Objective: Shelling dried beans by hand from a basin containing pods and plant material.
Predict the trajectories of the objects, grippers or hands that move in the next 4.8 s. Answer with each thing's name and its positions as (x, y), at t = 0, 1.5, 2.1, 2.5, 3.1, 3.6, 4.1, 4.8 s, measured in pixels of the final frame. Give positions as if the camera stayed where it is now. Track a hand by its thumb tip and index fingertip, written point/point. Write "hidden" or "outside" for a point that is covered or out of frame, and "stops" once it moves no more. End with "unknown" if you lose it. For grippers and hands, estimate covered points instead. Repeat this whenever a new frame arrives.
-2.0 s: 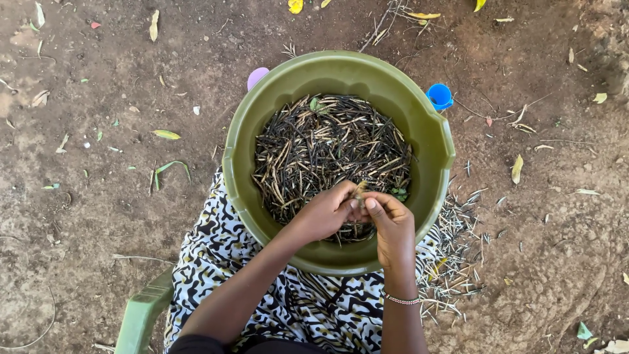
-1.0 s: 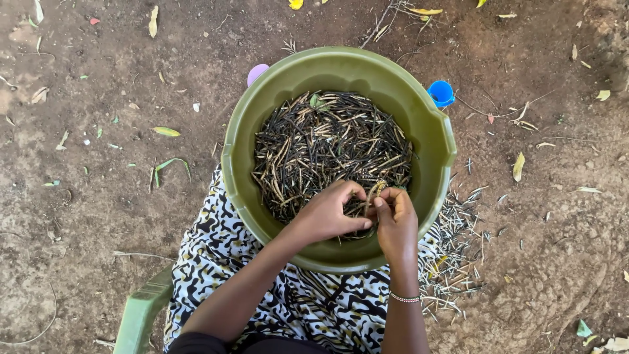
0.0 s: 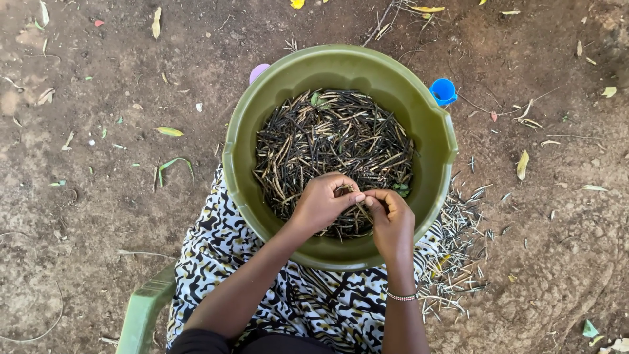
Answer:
pale yellowish bean pod: (363, 200) (374, 196) (381, 199) (382, 197) (383, 196) (381, 194) (383, 195) (388, 192)
left hand: (362, 196)/(360, 191) (356, 187)/(357, 182) (366, 206)/(368, 214) (365, 202)/(367, 217) (362, 199)/(356, 209) (361, 196)/(357, 203) (363, 193)/(362, 198) (372, 208)/(370, 203)
right hand: (369, 195)/(364, 193) (365, 200)/(367, 196) (380, 192)/(374, 193) (379, 195)/(373, 190) (372, 199)/(370, 184) (390, 193)/(390, 183) (393, 192)/(395, 181) (387, 192)/(386, 193)

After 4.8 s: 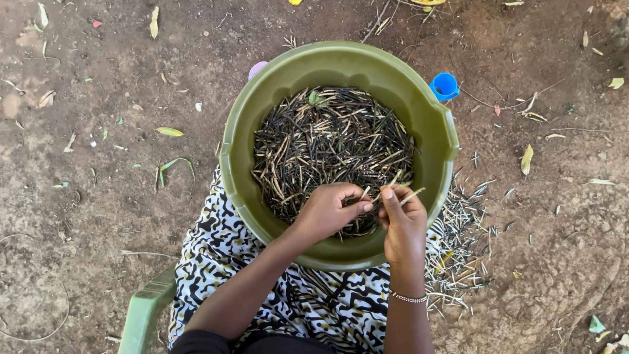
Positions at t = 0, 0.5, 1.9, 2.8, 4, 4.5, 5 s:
pale yellowish bean pod: (386, 190) (390, 194) (389, 194) (386, 197) (391, 194) (390, 194) (405, 195)
left hand: (371, 206)/(368, 202) (366, 200)/(365, 207) (369, 204)/(368, 211) (364, 198)/(376, 196) (370, 201)/(369, 201) (368, 202)/(368, 203) (371, 209)/(371, 188)

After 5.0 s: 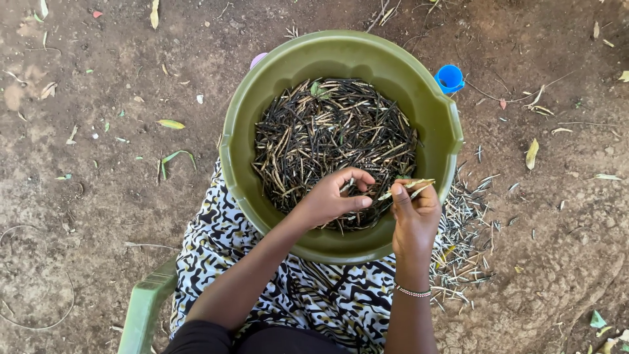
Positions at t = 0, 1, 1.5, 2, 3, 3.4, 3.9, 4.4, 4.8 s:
pale yellowish bean pod: (407, 188) (394, 189) (394, 188) (417, 184) (421, 187) (389, 185) (497, 202) hidden hidden
left hand: (372, 202)/(372, 181) (372, 201)/(374, 205) (365, 191)/(368, 192) (353, 198)/(353, 194) (374, 204)/(375, 197) (345, 145)/(387, 153) (345, 157)/(362, 154) (351, 204)/(344, 211) (356, 215)/(349, 208)
right hand: (395, 183)/(398, 184) (387, 191)/(385, 183) (375, 190)/(375, 183) (411, 185)/(406, 180) (417, 184)/(413, 178) (378, 189)/(382, 181) (470, 195)/(485, 191) (441, 185)/(445, 175) (446, 181)/(446, 174)

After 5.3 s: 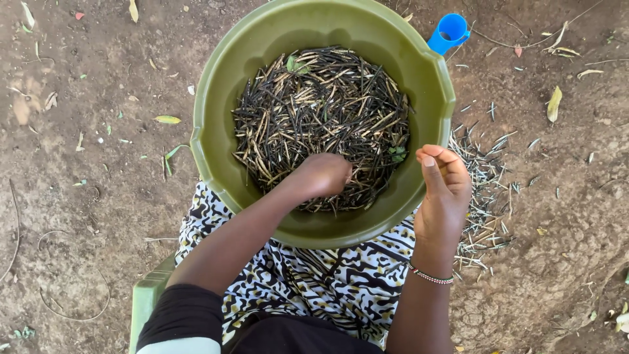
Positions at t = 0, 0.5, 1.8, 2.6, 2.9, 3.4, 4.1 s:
dark dried bean pod: hidden hidden hidden (367, 189) (362, 189) (371, 179) (366, 168)
left hand: (343, 183)/(335, 186) (354, 163)/(350, 169) (355, 176)/(345, 185) (362, 194)/(366, 203) (359, 195)/(361, 205) (367, 186)/(371, 186) (353, 165)/(357, 165)
right hand: (426, 156)/(426, 147) (356, 174)/(352, 158) (384, 161)/(390, 143) (376, 173)/(368, 169) (374, 177)/(365, 173) (381, 165)/(381, 163) (386, 160)/(382, 152)

